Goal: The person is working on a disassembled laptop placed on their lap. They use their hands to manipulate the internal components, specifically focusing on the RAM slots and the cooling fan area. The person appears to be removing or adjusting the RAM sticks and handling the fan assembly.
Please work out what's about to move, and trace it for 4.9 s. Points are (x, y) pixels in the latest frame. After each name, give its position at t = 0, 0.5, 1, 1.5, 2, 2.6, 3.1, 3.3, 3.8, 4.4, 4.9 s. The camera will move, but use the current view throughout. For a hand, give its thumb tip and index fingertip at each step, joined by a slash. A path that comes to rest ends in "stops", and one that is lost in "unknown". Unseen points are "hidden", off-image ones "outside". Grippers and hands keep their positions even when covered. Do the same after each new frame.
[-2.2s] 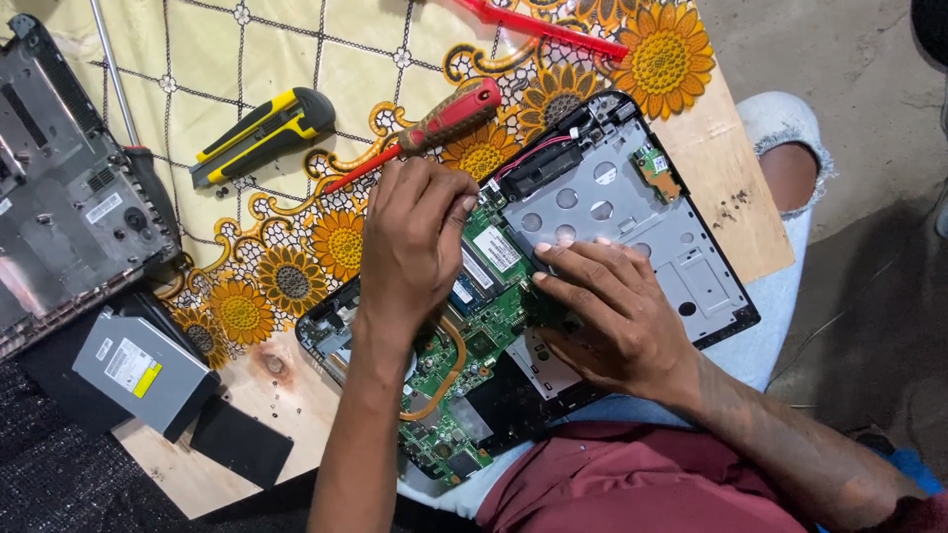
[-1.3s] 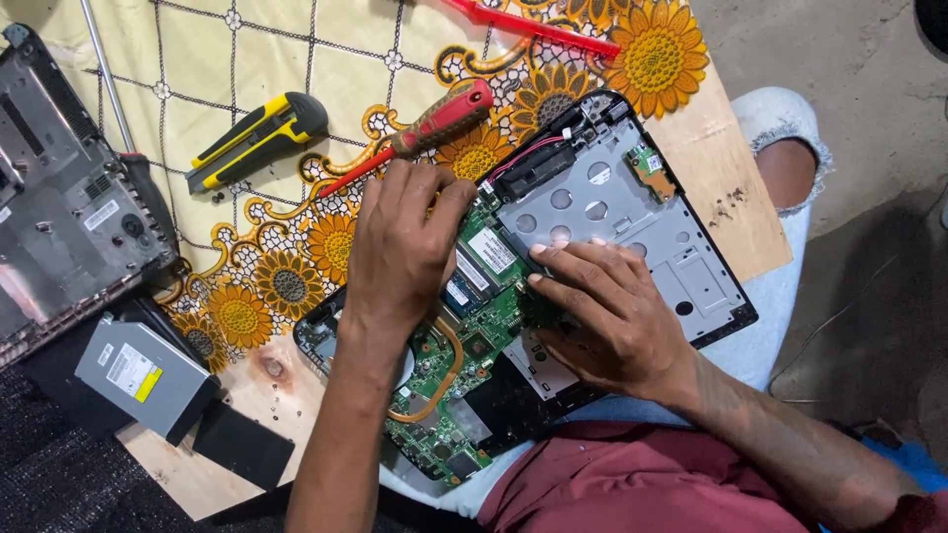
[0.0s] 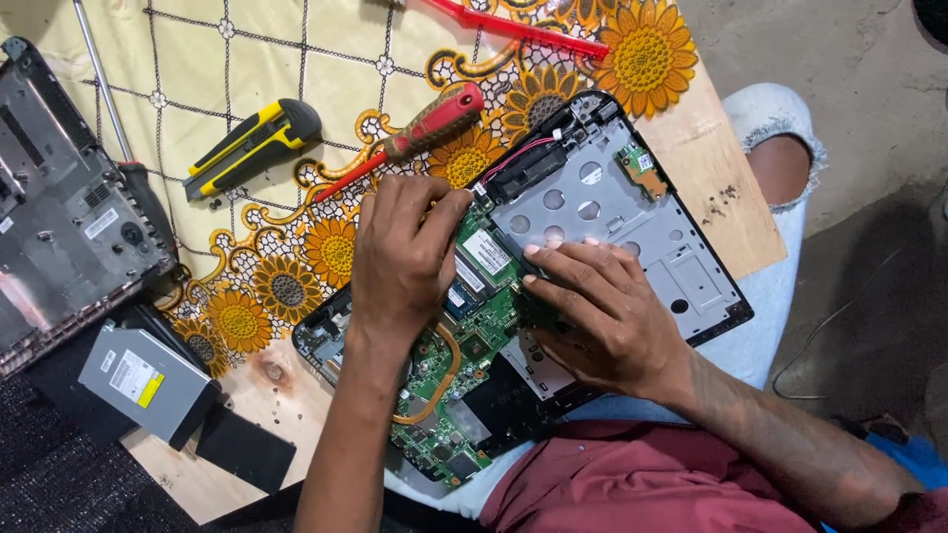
green laptop motherboard with fan: (447, 345) (451, 345) (450, 353) (451, 352) (447, 356) (441, 356) (435, 360) (436, 359) (436, 358) (429, 362) (427, 361)
left hand: (446, 212)/(459, 191) (448, 212)/(462, 195) (451, 215)/(469, 203) (459, 225)/(470, 206) (460, 229)/(467, 202) (470, 220)/(457, 186) stops
right hand: (529, 326)/(527, 282) (530, 325)/(528, 282) (531, 323)/(519, 287) (528, 326)/(519, 288) (527, 330)/(517, 286) (483, 187)/(485, 175) (481, 198)/(486, 184) (471, 194)/(480, 182) (475, 198)/(483, 185) (472, 195)/(488, 187) (470, 192)/(475, 184)

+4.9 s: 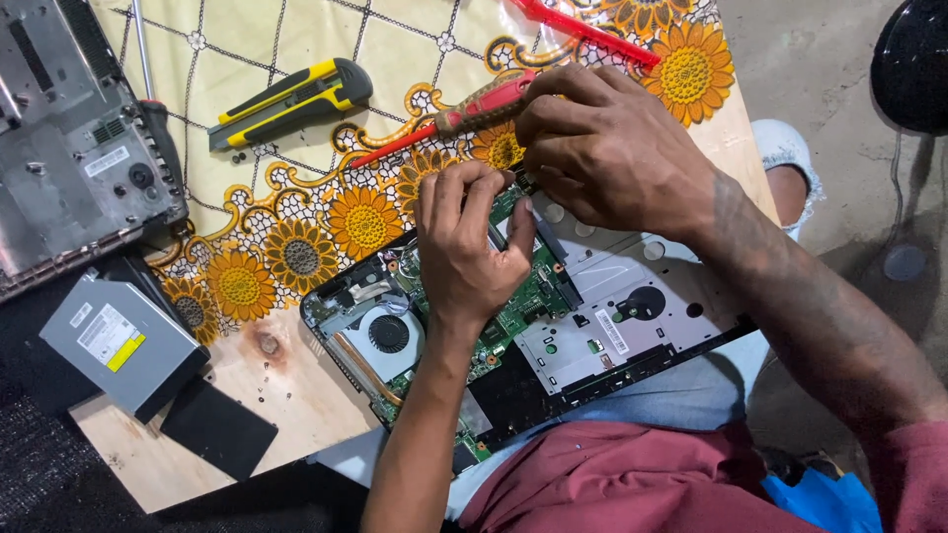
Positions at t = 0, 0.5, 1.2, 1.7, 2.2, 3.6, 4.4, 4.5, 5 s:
green laptop motherboard with fan: (462, 332) (462, 333) (455, 326) (446, 320) (437, 316) (442, 319) (449, 309) (450, 308) (445, 299)
right hand: (525, 169)/(529, 162) (523, 169)/(536, 164) (525, 179)/(529, 162) (524, 177)/(519, 161) (522, 170)/(524, 167) (532, 172)/(526, 147) (565, 139)/(539, 125) (574, 124)/(552, 109) (530, 171)/(526, 157)

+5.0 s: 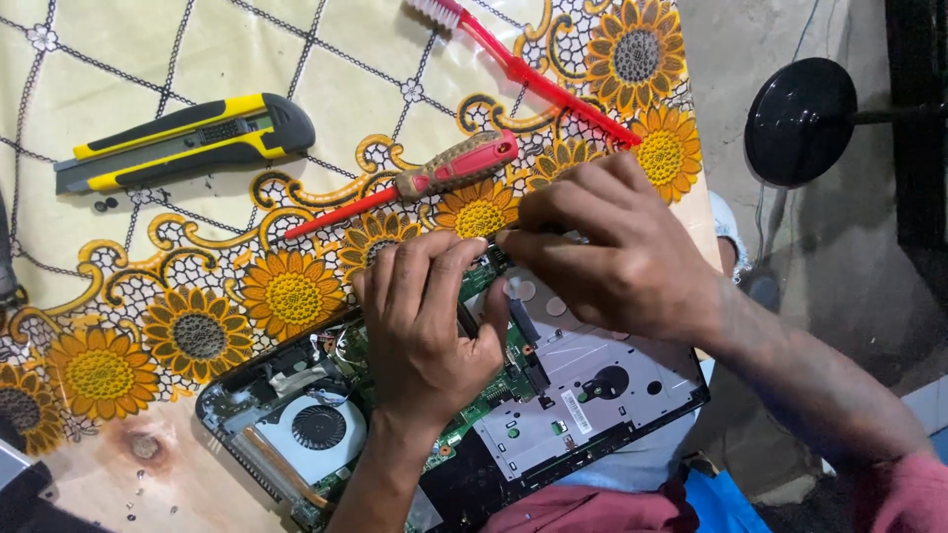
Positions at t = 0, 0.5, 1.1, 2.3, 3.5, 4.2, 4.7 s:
green laptop motherboard with fan: (413, 419) (410, 417) (393, 416) (388, 414) stops
left hand: (500, 271)/(479, 244) (494, 272)/(477, 247) (480, 276)/(471, 259) (478, 273)/(458, 257) (484, 259)/(470, 254) (474, 273)/(466, 255) (468, 293)/(471, 254)
right hand: (511, 256)/(508, 242) (515, 246)/(509, 241) (531, 231)/(528, 240) (536, 220)/(518, 236) (492, 255)/(489, 237) (508, 238)/(508, 238) (499, 236)/(510, 232)

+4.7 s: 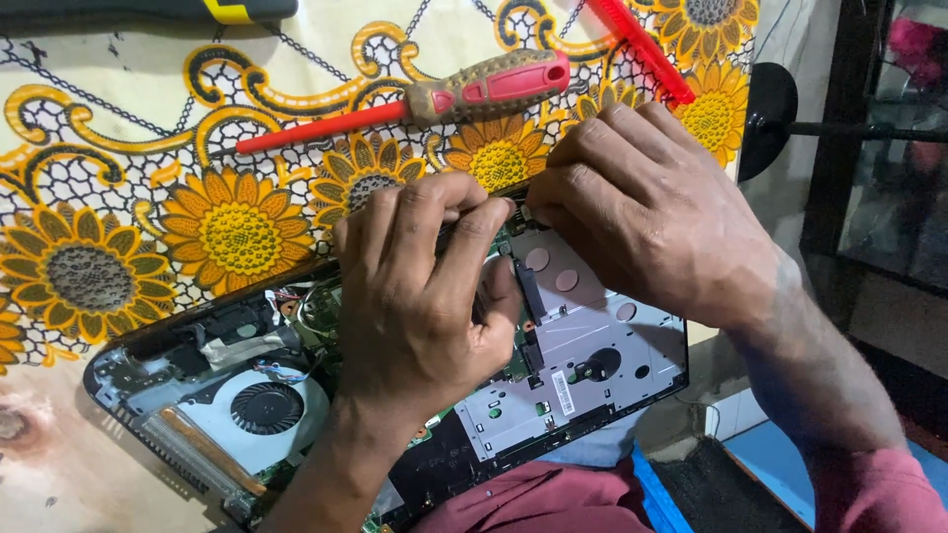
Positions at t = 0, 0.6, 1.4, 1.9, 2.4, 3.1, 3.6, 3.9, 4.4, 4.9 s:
red and black cable with white plug: hidden hidden hidden hidden hidden (542, 198) (539, 198) (556, 202) (546, 207) (566, 195)
left hand: (486, 260)/(501, 211) (487, 261)/(494, 216) (470, 251)/(491, 216) (481, 262)/(488, 220) (486, 268)/(499, 220) (508, 215)/(516, 210) (473, 213)/(530, 208) (517, 221)/(540, 212) (518, 218)/(536, 205) (494, 260)/(533, 215)
right hand: (534, 193)/(547, 190) (534, 213)/(528, 197) (523, 215)/(524, 209) (530, 223)/(525, 206) (523, 236)/(531, 205) (568, 214)/(567, 188) (589, 215)/(593, 192) (617, 206)/(602, 194) (609, 210)/(600, 196) (580, 223)/(587, 186)

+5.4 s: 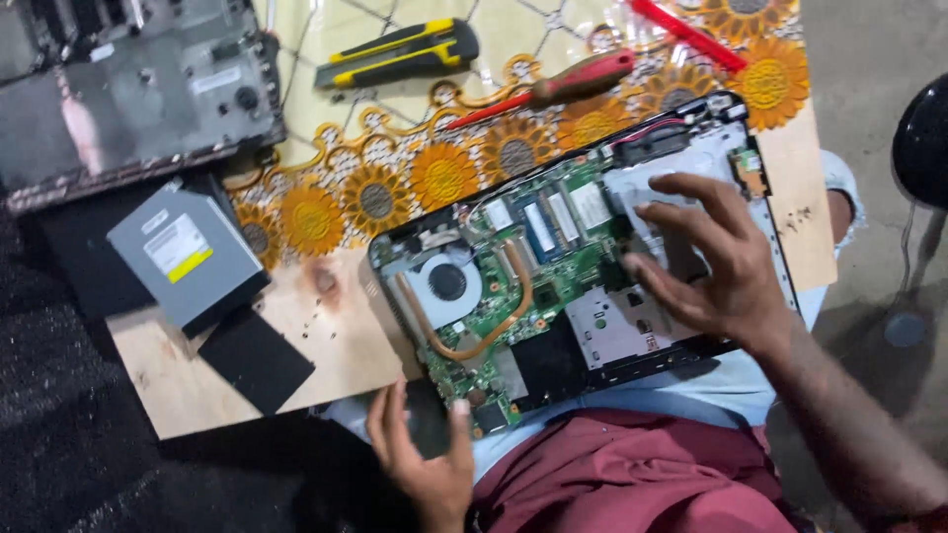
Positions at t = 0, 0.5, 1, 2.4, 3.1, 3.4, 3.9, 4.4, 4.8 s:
left hand: (456, 402)/(398, 380) (508, 422)/(424, 382) (508, 429)/(430, 383) (440, 215)/(461, 201) (448, 199)/(457, 197) (441, 209)/(445, 205) (433, 212)/(431, 213) (438, 212)/(443, 207) (452, 210)/(453, 206)
right hand: (628, 259)/(641, 209) (610, 284)/(614, 243) (614, 280)/(617, 244) (609, 286)/(609, 244) (606, 271)/(607, 234) (464, 252)/(455, 206) (456, 239)/(462, 215) (458, 213)/(470, 206) (477, 205)/(489, 200)

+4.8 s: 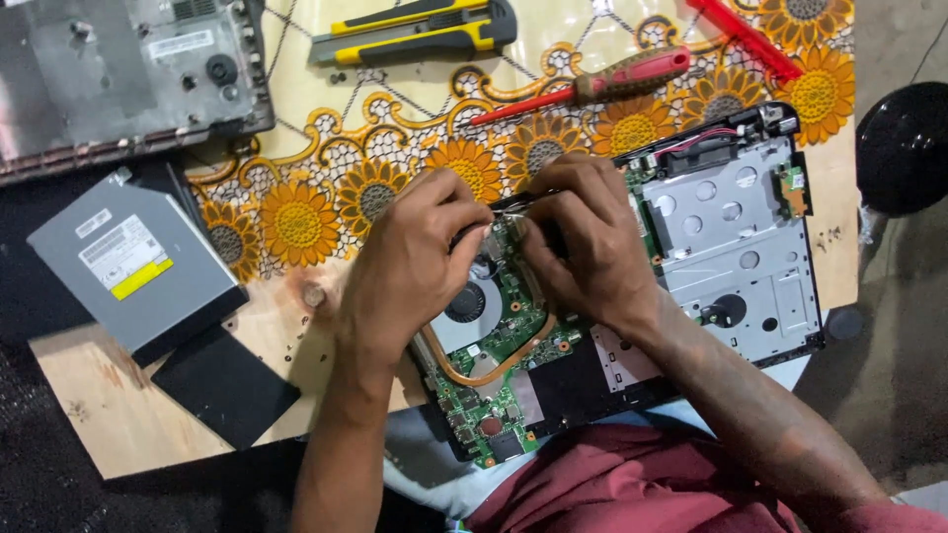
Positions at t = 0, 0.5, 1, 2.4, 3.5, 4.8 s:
left hand: (487, 226)/(487, 220) (481, 234)/(477, 221) (486, 221)/(491, 220) (465, 241)/(495, 216) (479, 219)/(484, 216) (489, 216)/(495, 210)
right hand: (520, 221)/(536, 217) (522, 233)/(529, 214) (526, 220)/(535, 215) (538, 209)/(546, 209) stops

